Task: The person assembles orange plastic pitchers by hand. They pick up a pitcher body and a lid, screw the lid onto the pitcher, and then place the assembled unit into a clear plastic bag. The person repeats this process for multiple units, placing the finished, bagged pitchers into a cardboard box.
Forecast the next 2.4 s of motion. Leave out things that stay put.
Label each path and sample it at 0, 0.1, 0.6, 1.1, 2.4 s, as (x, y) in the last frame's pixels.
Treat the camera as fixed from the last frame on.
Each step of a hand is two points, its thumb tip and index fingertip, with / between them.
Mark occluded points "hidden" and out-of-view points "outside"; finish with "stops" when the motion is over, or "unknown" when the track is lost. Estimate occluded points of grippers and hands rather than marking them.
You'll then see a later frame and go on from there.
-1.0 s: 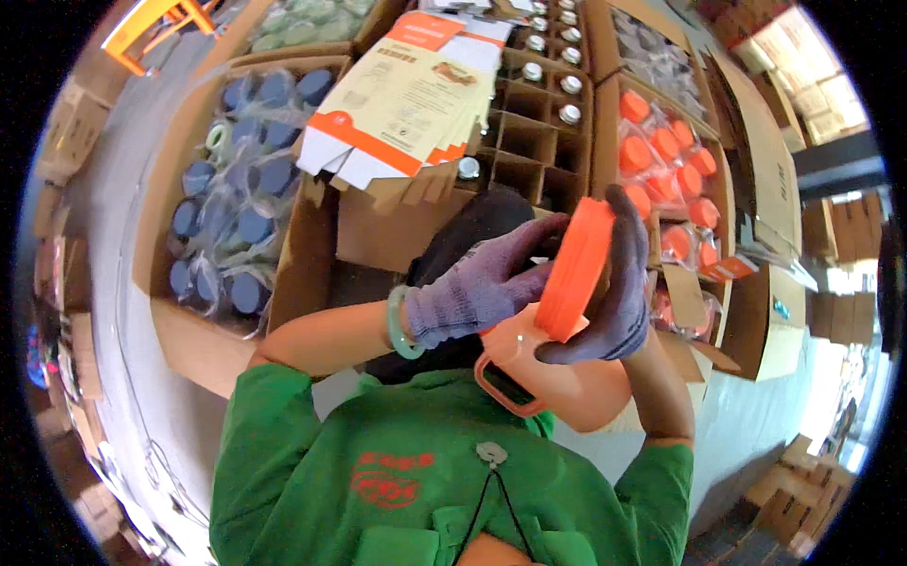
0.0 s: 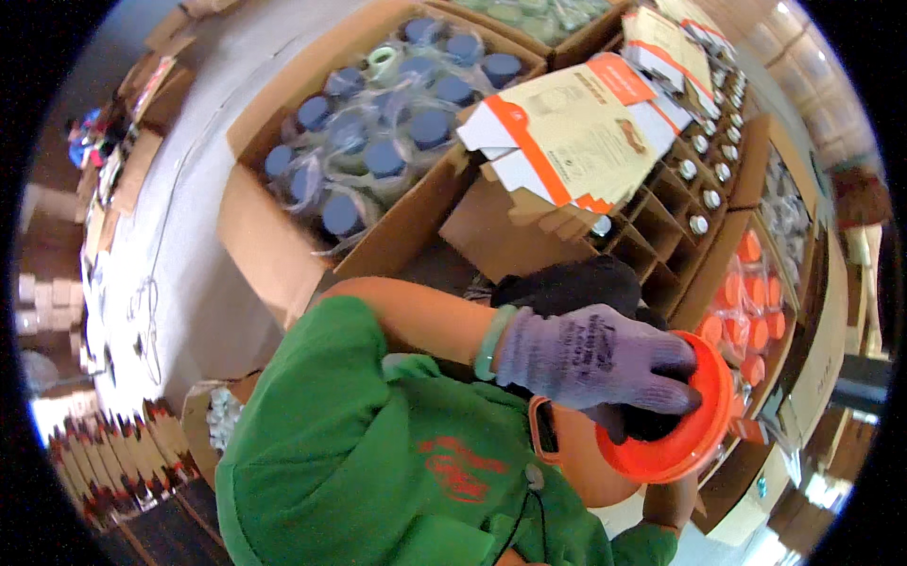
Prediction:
orange round lid with black center: (669, 408) (667, 396) (684, 356) (651, 341) (649, 339)
shiny silver glass flask liner: (601, 226) (601, 226) (601, 226) hidden (635, 216)
left hand: (615, 431)/(691, 392) (624, 420)/(694, 360) (619, 366)/(649, 372) (667, 240)/(678, 227) (591, 189)/(602, 181)
right hand: (677, 380)/(701, 329) (666, 377)/(700, 326) (724, 354)/(688, 324) (671, 347)/(667, 329) (676, 352)/(717, 310)

